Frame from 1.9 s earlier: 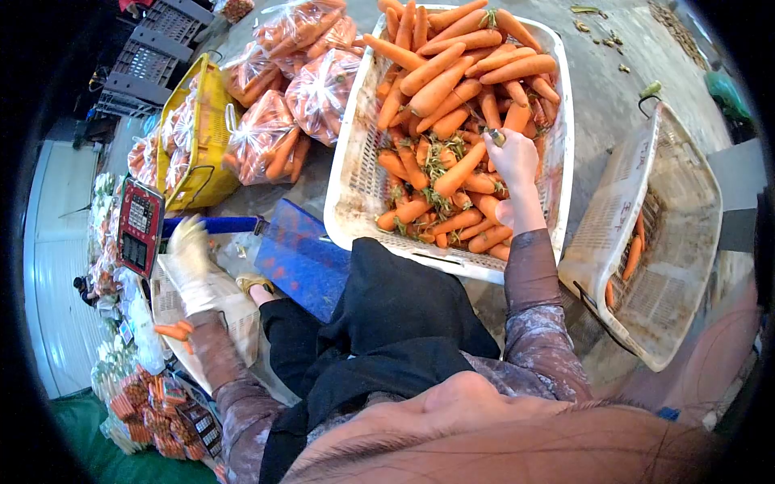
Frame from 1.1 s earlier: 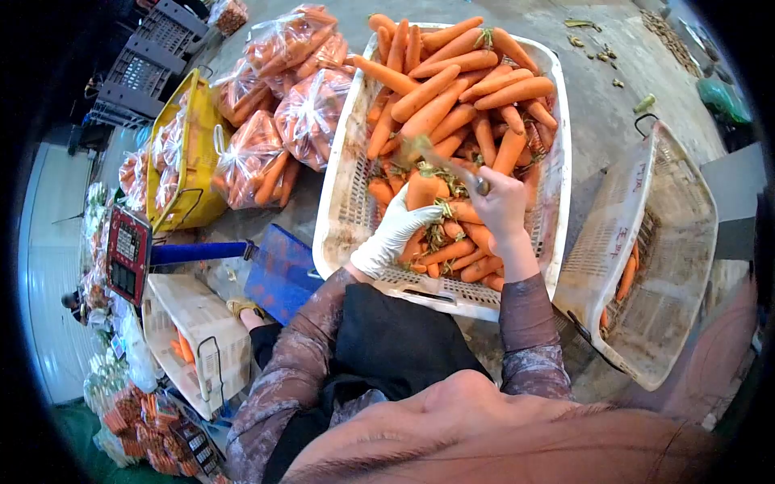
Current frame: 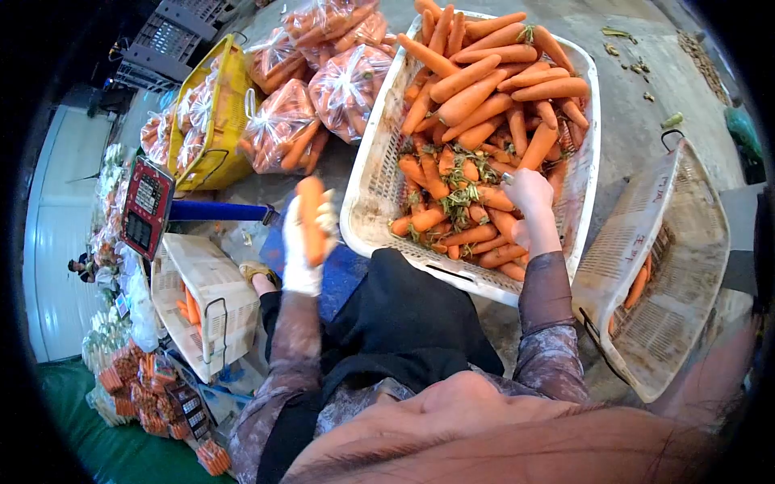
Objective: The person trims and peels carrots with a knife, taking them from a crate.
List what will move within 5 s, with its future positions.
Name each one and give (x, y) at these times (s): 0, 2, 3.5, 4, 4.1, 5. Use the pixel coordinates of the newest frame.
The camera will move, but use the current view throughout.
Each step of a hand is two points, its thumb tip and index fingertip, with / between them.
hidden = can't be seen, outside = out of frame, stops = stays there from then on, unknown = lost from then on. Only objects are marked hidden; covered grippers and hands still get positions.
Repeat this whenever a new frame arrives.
small knife with steel blade: (506, 178) (456, 149) (448, 180) (550, 132) (557, 132) (428, 165)
orange carrot: hidden hidden (414, 145) (290, 236) (263, 262) (359, 238)
orange carrot: hidden hidden (440, 149) (313, 228) (284, 252) (398, 229)
left hand: (298, 196)/(330, 191) (237, 277)/(240, 283) (410, 126)/(425, 126) (274, 240)/(324, 209) (252, 261)/(289, 228) (342, 248)/(373, 229)
right hand: (507, 183)/(518, 184) (449, 183)/(460, 197) (487, 167)/(498, 181) (521, 150)/(523, 164) (525, 149)/(527, 161) (417, 208)/(409, 206)

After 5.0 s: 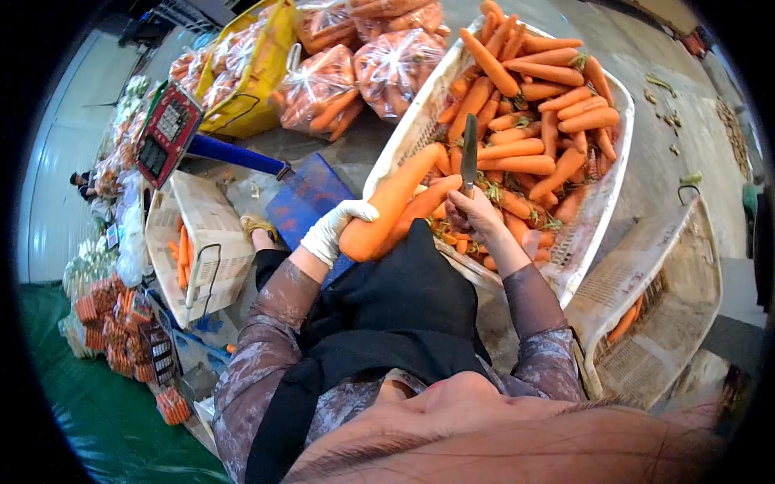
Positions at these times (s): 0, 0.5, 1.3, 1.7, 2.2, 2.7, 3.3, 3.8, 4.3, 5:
small knife with steel blade: (469, 154) (566, 163) (663, 242) (636, 206) (548, 161) (495, 160) (530, 151) (521, 175) (499, 201) (497, 154)
orange carrot: (387, 206) (195, 246) hidden hidden hidden hidden hidden hidden hidden hidden
orange carrot: (419, 209) (497, 175) (640, 276) (601, 352) stops
pair of orange carrots: (515, 156) (515, 156) (515, 156) (531, 155) (482, 160) (473, 176) (486, 184) (491, 197) (465, 179) (459, 175)
left hand: (371, 211)/(400, 201) (195, 240)/(194, 232) (374, 169)/(378, 163) (510, 174)/(521, 139) (465, 173)/(485, 178) (453, 186)/(488, 204) (467, 199)/(491, 223) (475, 212)/(488, 221) (437, 222)/(453, 217) (442, 186)/(454, 184)
right hand: (449, 190)/(440, 188) (545, 162)/(538, 176) (644, 222)/(640, 221) (635, 202)/(616, 201) (552, 168)/(558, 179) (523, 167)/(533, 180) (543, 161)/(549, 175) (525, 175)/(533, 183) (519, 216)/(522, 214) (517, 168)/(527, 173)

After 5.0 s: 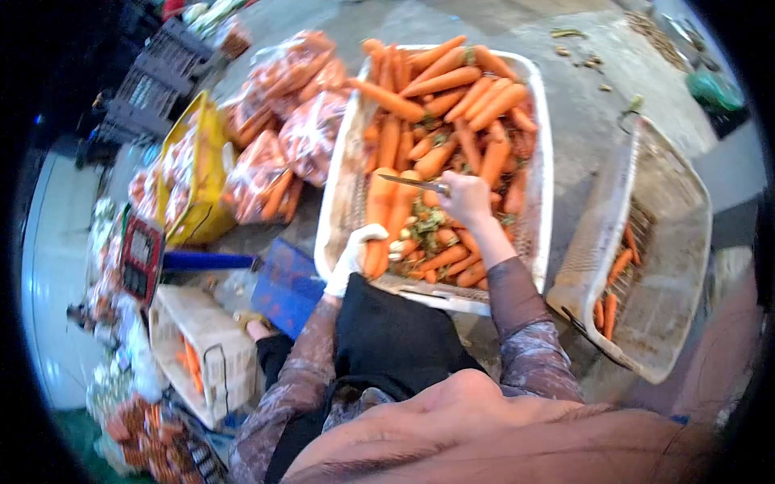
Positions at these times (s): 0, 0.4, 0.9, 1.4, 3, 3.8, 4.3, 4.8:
small knife with steel blade: (414, 183) (407, 197) (416, 170) (385, 211) (402, 183) (442, 146) stops
pair of orange carrots: (391, 215) (382, 210) (356, 205) (338, 201) (337, 224) (159, 339) hidden hidden
left hand: (377, 233)/(389, 226) (375, 231)/(400, 222) (363, 211)/(377, 210) (321, 208)/(338, 196) (303, 215)/(331, 208) (166, 337)/(159, 334) (405, 252)/(396, 238) (398, 245)/(390, 227)
right hand: (437, 187)/(449, 187) (433, 193)/(440, 192) (416, 194)/(422, 200) (387, 242)/(391, 236) (399, 217)/(410, 222) (429, 180)/(438, 188) stops

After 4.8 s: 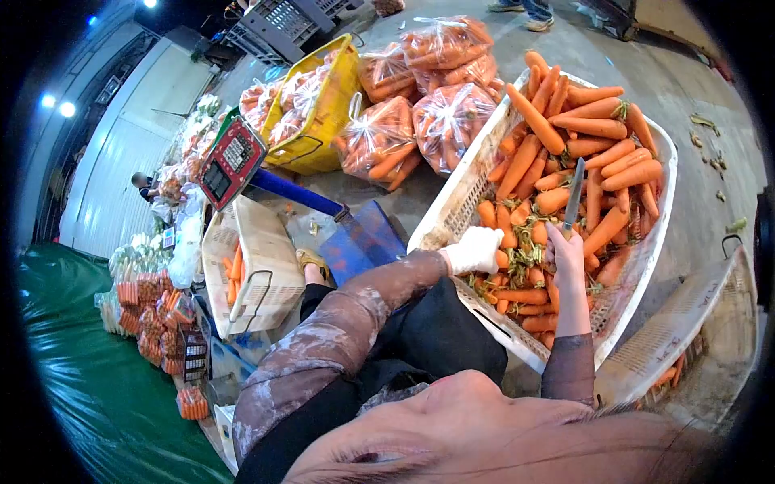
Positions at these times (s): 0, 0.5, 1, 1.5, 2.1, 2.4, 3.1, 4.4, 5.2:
small knife with steel blade: (574, 196) (514, 219) (507, 232) (553, 236) (551, 239) (559, 234) (535, 219) (553, 234) (523, 222)
large tapered carrot: (496, 257) (475, 214) (501, 229) (488, 242) (358, 220) (212, 240) hidden hidden hidden
thick orange carrot: hidden hidden hidden hidden (491, 216) (491, 216) (495, 211) (526, 224) (513, 222)
left hand: (492, 265)/(491, 244) (448, 177)/(477, 175) (516, 249)/(514, 237) (478, 216)/(508, 203) (353, 197)/(375, 195) (232, 207)/(242, 201) (505, 202)/(496, 203) (525, 245)/(530, 227) (524, 233)/(521, 222)
right hand: (549, 222)/(553, 232) (529, 235)/(540, 244) (531, 242)/(540, 247) (549, 241)/(559, 246) (549, 242)/(557, 248) (552, 235)/(560, 242) (552, 241)/(562, 246) (557, 246)/(566, 246) (550, 238)/(556, 239)

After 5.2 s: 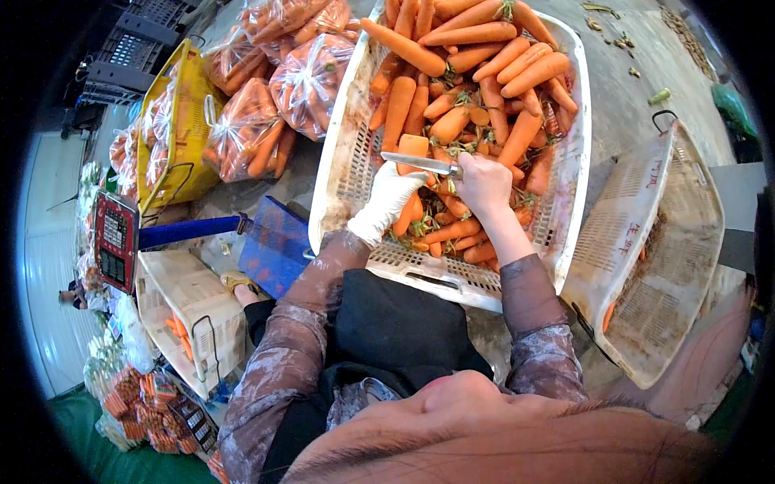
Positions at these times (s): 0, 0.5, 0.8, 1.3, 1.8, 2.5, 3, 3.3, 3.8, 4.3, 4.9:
small knife with steel blade: (423, 163) (499, 144) (497, 151) (485, 155) (457, 142) (456, 145) (450, 147) (450, 145) (440, 152) (467, 162) (496, 152)
thick orange carrot: (411, 169) (416, 185) (206, 267) hidden hidden hidden hidden hidden hidden hidden hidden
pair of orange carrots: hidden hidden (384, 223) (384, 223) (398, 227) (386, 224) (377, 225) (392, 223) (424, 149) (420, 145) (389, 172)
left hand: (428, 175)/(420, 163) (429, 187)/(420, 179) (197, 251)/(208, 245) (389, 206)/(396, 194) (393, 225)/(402, 220) (377, 224)/(387, 204) (374, 237)/(376, 210) (385, 234)/(391, 211) (446, 180)/(432, 145) (435, 176)/(420, 150) (354, 142)/(400, 140)
right hand: (459, 170)/(467, 169) (513, 165)/(517, 168) (496, 158)/(506, 162) (479, 160)/(491, 158) (482, 165)/(491, 165) (481, 165)/(490, 166) (480, 166)/(487, 167) (478, 164)/(489, 165) (472, 167)/(482, 168) (475, 169)/(481, 168) (489, 156)/(498, 163)

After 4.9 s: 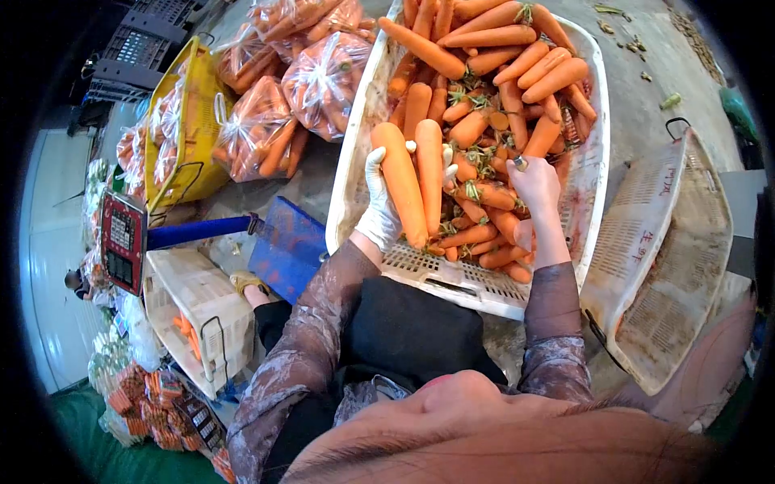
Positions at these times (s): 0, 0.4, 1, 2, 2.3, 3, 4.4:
small knife with steel blade: (517, 159) (436, 208) (434, 204) (487, 170) (511, 160) (527, 150) (505, 128)
pair of orange carrots: (413, 178) (402, 186) (412, 182) (160, 346) hidden hidden hidden
large tapered carrot: hidden hidden hidden hidden (441, 189) (465, 145) (466, 196)
left hand: (376, 146)/(423, 144) (363, 166)/(414, 170) (394, 171)/(416, 169) (166, 319)/(159, 312) (339, 170)/(338, 149) (448, 162)/(449, 171) (449, 182)/(440, 145)
right hand: (510, 162)/(518, 169) (460, 181)/(479, 198) (463, 182)/(477, 197) (480, 175)/(491, 177) (499, 162)/(506, 162) (522, 153)/(528, 161) (475, 163)/(470, 163)

